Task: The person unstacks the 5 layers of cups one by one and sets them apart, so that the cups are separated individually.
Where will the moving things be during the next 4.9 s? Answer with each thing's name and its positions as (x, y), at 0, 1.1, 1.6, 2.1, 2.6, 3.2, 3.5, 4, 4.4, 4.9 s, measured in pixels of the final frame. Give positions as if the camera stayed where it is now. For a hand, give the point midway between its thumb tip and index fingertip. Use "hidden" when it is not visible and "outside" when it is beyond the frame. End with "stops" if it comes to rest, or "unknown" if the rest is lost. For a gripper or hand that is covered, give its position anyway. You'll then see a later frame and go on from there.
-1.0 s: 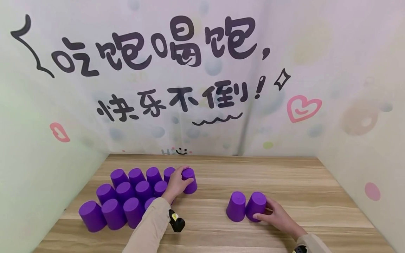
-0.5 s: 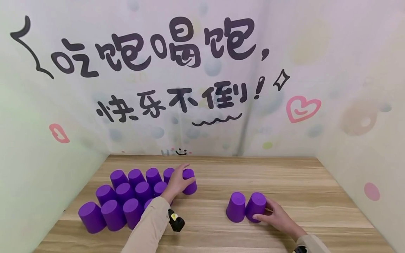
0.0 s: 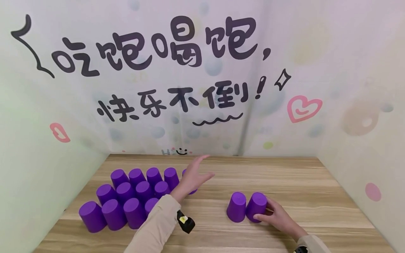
purple plastic cup: (237, 207) (237, 208) (222, 204) (195, 195) (184, 197) stops
purple plastic cup: (256, 207) (256, 207) (256, 207) (256, 208) (256, 207) (256, 207) (256, 207) (256, 207) (256, 207) (250, 202)
left hand: (211, 164) (244, 201) (230, 198) (202, 188) (188, 190) (185, 191) (185, 190) stops

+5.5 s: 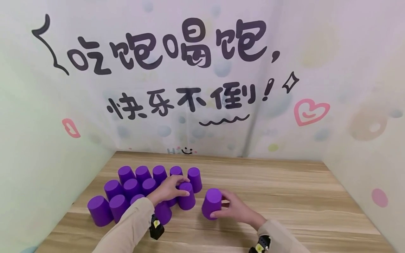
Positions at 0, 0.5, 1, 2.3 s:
purple plastic cup: (212, 204) (188, 214) (185, 215) (180, 213)
right hand: (210, 202) (187, 210) (185, 215) (181, 215)

